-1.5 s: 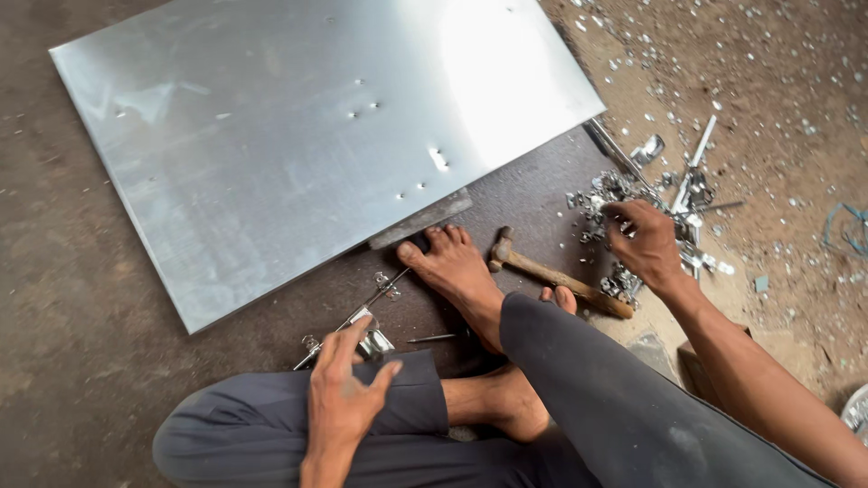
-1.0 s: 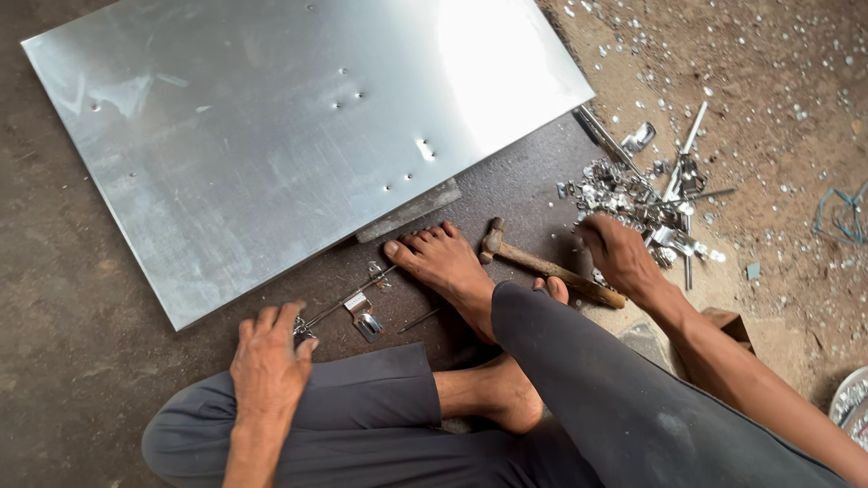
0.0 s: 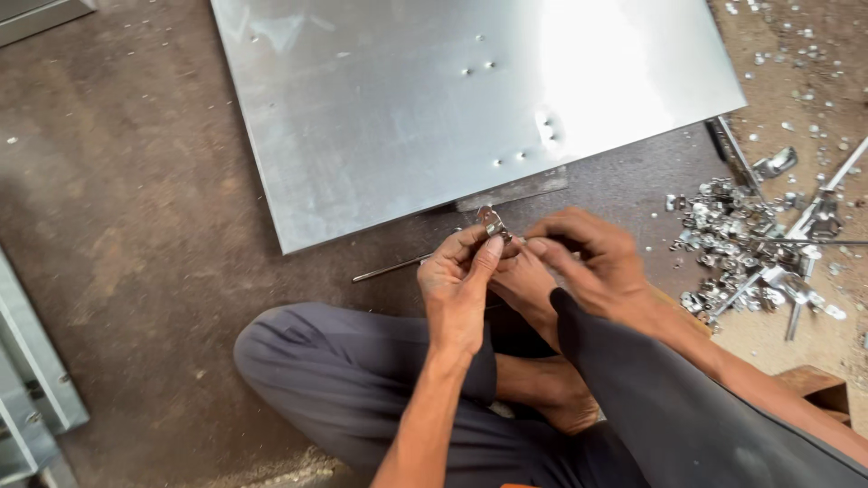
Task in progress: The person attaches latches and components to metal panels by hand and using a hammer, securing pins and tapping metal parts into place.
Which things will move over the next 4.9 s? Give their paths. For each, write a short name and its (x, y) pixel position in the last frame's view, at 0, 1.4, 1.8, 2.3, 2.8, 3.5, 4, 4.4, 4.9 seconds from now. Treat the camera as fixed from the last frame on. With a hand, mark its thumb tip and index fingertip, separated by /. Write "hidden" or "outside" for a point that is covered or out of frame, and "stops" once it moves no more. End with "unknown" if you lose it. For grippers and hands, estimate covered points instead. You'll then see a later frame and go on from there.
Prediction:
sheet metal door panel: (468, 75) (468, 75) (468, 75) (468, 75) (468, 75) (468, 75) (445, 71) outside (526, 132)
small metal latch loop: (494, 224) (546, 230) (556, 237) (558, 238) (558, 186) (515, 156) (487, 181) hidden hidden
left hand: (505, 246)/(504, 231) (538, 259)/(533, 240) (541, 263)/(543, 245) (541, 264)/(543, 248) (533, 197)/(537, 186) (504, 164)/(498, 162) (343, 231)/(336, 224) (699, 272)/(687, 234) (422, 240)/(421, 233)
right hand: (536, 246)/(532, 236) (571, 237)/(563, 225) (583, 229)/(576, 214) (568, 247)/(560, 239) (572, 194)/(568, 187) (538, 155)/(533, 142) (489, 217)/(482, 176) (758, 8)/(788, 12) (569, 183)/(571, 207)

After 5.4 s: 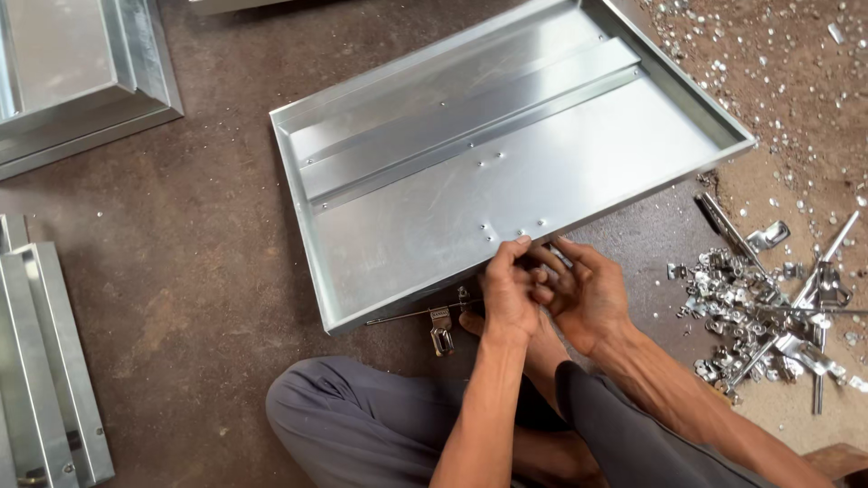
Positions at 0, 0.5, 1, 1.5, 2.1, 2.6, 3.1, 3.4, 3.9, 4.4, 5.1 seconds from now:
sheet metal door panel: (495, 156) (469, 140) (469, 142) (453, 149) (450, 126) (462, 125) (454, 123) (456, 125) (469, 134) (490, 120) (507, 127)
wooden-handled hammer: (682, 315) (682, 315) (682, 315) (682, 315) (609, 288) (524, 199) (699, 249) (732, 256) (559, 79) (606, 96) (626, 256)
rectangular steel block: (511, 233) (505, 226) hidden hidden hidden hidden hidden hidden (523, 190) stops
left hand: (520, 241)/(525, 244) (447, 184)/(452, 198) (482, 239)/(475, 247) (487, 243)/(482, 241) (480, 221)/(460, 203) (488, 226)/(465, 207) (480, 225)/(459, 208) (481, 229)/(457, 209) (449, 218)/(450, 226) (506, 215)/(494, 216) (492, 209)/(483, 210)
right hand: (569, 241)/(551, 245) (486, 239)/(515, 200) (599, 208)/(603, 207) (586, 207)/(599, 207) (651, 339)/(655, 325) (589, 272)/(593, 283) (587, 276)/(599, 298) (591, 288)/(599, 306) (561, 200)/(584, 180) (601, 199)/(618, 196) (653, 325)/(660, 307)

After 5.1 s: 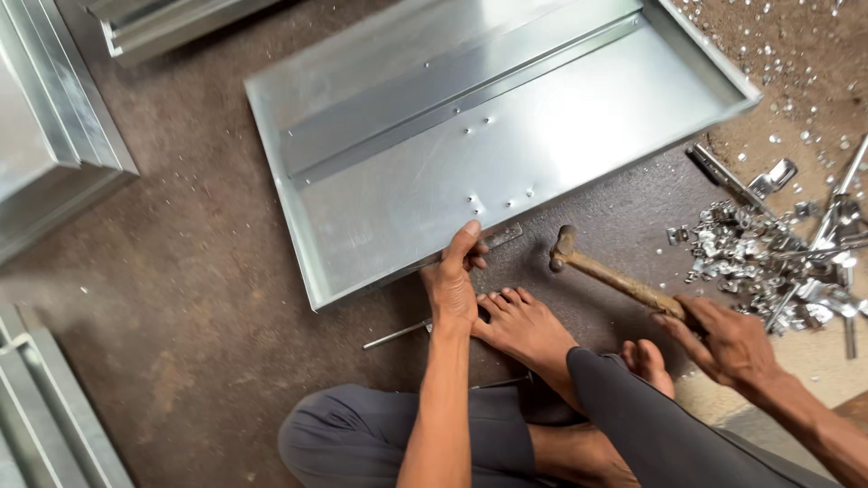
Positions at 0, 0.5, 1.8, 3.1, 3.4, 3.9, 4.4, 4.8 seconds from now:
sheet metal door panel: (481, 125) (385, 114) (402, 114) (475, 142) (468, 141) (466, 139) (469, 140) (476, 130)
wooden-handled hammer: (624, 282) (630, 308) (630, 308) (630, 308) (565, 283) (564, 266) (777, 329) (615, 260)
small metal latch loop: hidden (565, 35) (585, 10) hidden hidden hidden hidden hidden
left hand: (472, 231)/(465, 226) (393, 35)/(455, 96) (419, 34)/(492, 77) (469, 259)/(449, 235) (472, 257)/(453, 245) (469, 256)/(442, 235) (464, 255)/(438, 238) (465, 253)/(428, 233)
right hand: (663, 323)/(670, 299) (539, 203)/(536, 182) (544, 36)/(513, 40) (562, 222)/(539, 234) (486, 328)/(469, 307) (489, 328)/(466, 311) (490, 327)/(465, 305) (494, 324)/(479, 307)

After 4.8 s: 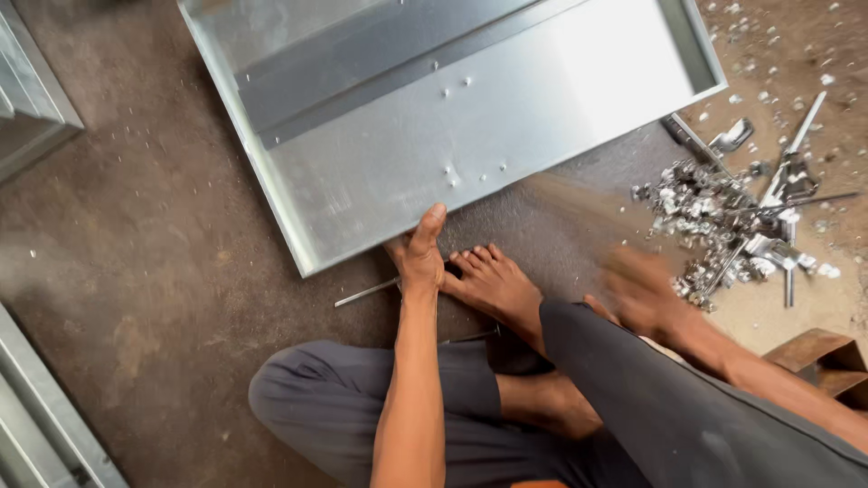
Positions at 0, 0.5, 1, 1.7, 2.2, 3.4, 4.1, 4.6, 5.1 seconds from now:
sheet metal door panel: (450, 81) (469, 86) (469, 86) (469, 86) (469, 86) (469, 86) (469, 86) (409, 37) outside
wooden-handled hammer: (590, 217) (619, 270) stops
small metal latch loop: hidden hidden hidden hidden hidden hidden hidden (530, 31) outside
small metal latch bracket: hidden hidden (569, 242) (544, 236) (538, 232) (536, 232) (536, 238) (506, 154) outside
left hand: (438, 217)/(399, 197) (486, 206)/(493, 224) (593, 250)/(585, 229) (549, 254)/(542, 244) (540, 249)/(533, 235) (534, 246)/(536, 237) (523, 238)/(521, 224) (382, 85)/(397, 42) outside
right hand: (466, 291)/(451, 274) (647, 251)/(660, 241) (659, 267)/(661, 243) (672, 222)/(674, 212) (654, 252)/(650, 235) (550, 243)/(550, 238) (553, 242)/(545, 228) (520, 159)/(515, 139) outside

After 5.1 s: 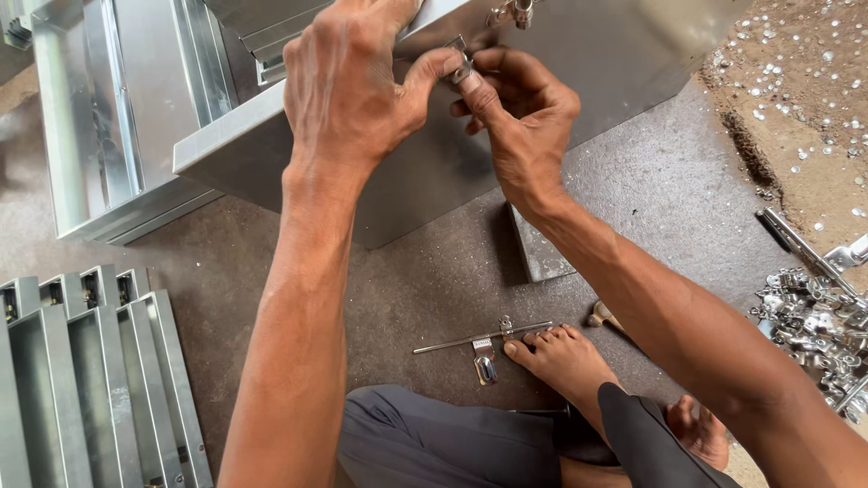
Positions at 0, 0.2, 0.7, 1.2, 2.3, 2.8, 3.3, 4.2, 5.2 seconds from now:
sheet metal door panel: (468, 95) (473, 94) (568, 179) (561, 202) (519, 197) (536, 197) (546, 196) (544, 188) (562, 191)
wooden-handled hammer: (608, 319) (608, 319) (608, 319) hidden hidden (670, 344) (629, 297) (651, 334) (595, 299)
left hand: (456, 60)/(420, 20) (452, 75)/(420, 0) (505, 228)/(499, 182) (518, 326)/(515, 317) (542, 312)/(531, 286) (536, 312)/(521, 291) (537, 311)/(522, 290) (524, 303)/(521, 298) (505, 277)/(513, 273)
right hand: (468, 80)/(473, 62) (467, 89)/(477, 76) (610, 226)/(565, 203) (558, 285)/(556, 284) (591, 295)/(618, 286) (703, 372)/(720, 369) (653, 352)/(652, 363) (689, 384)/(703, 389) (560, 316)/(559, 277)

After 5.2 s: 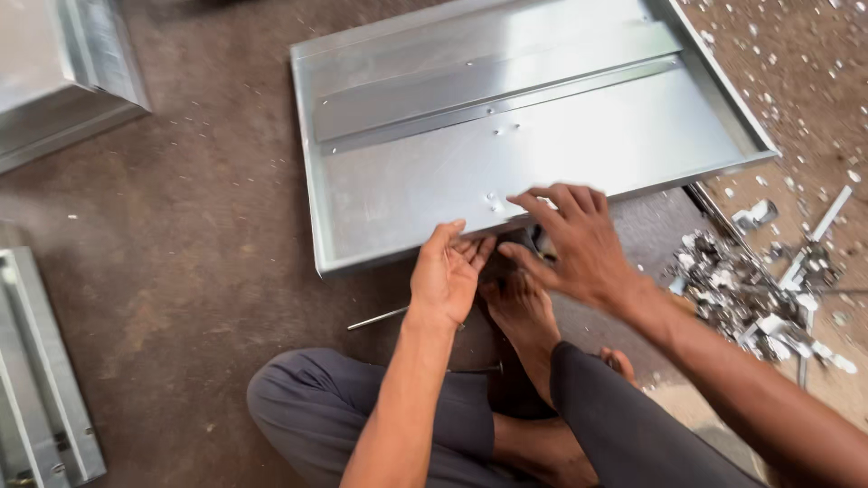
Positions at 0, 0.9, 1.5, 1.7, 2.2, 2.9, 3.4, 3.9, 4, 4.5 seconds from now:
sheet metal door panel: (515, 129) (482, 128) (472, 122) (477, 132) (499, 143) (305, 162) (527, 115) (512, 136) (502, 141) (502, 141)
wooden-handled hammer: (542, 244) (584, 271) (711, 298) (569, 220) (615, 304) (592, 345) stops
small metal latch loop: hidden hidden hidden hidden hidden hidden (342, 79) (381, 128) (376, 134) (376, 134)
small metal latch bracket: hidden hidden hidden hidden hidden outside (365, 102) (404, 156) (399, 163) (399, 163)
latch bolt rod with hasp: (387, 316) (387, 316) (387, 316) (387, 316) (387, 316) (388, 304) (389, 298) (389, 315) (379, 303) (297, 293)
left hand: (453, 221)/(461, 218) (379, 247)/(361, 243) (367, 243)/(338, 236) (377, 249)/(350, 241) (379, 249)/(337, 236) (91, 96)/(106, 116) (417, 291)/(417, 271) (399, 329)/(404, 291) (373, 326)/(371, 290) (327, 269)/(323, 261)
right hand: (507, 262)/(508, 222) (625, 331)/(621, 321) (562, 303)/(578, 320) (543, 293)/(559, 304) (656, 350)/(664, 360) (558, 325)/(556, 304) (651, 283)/(604, 201) (574, 299)/(569, 270) (561, 304)/(557, 289) (482, 325)/(456, 303)

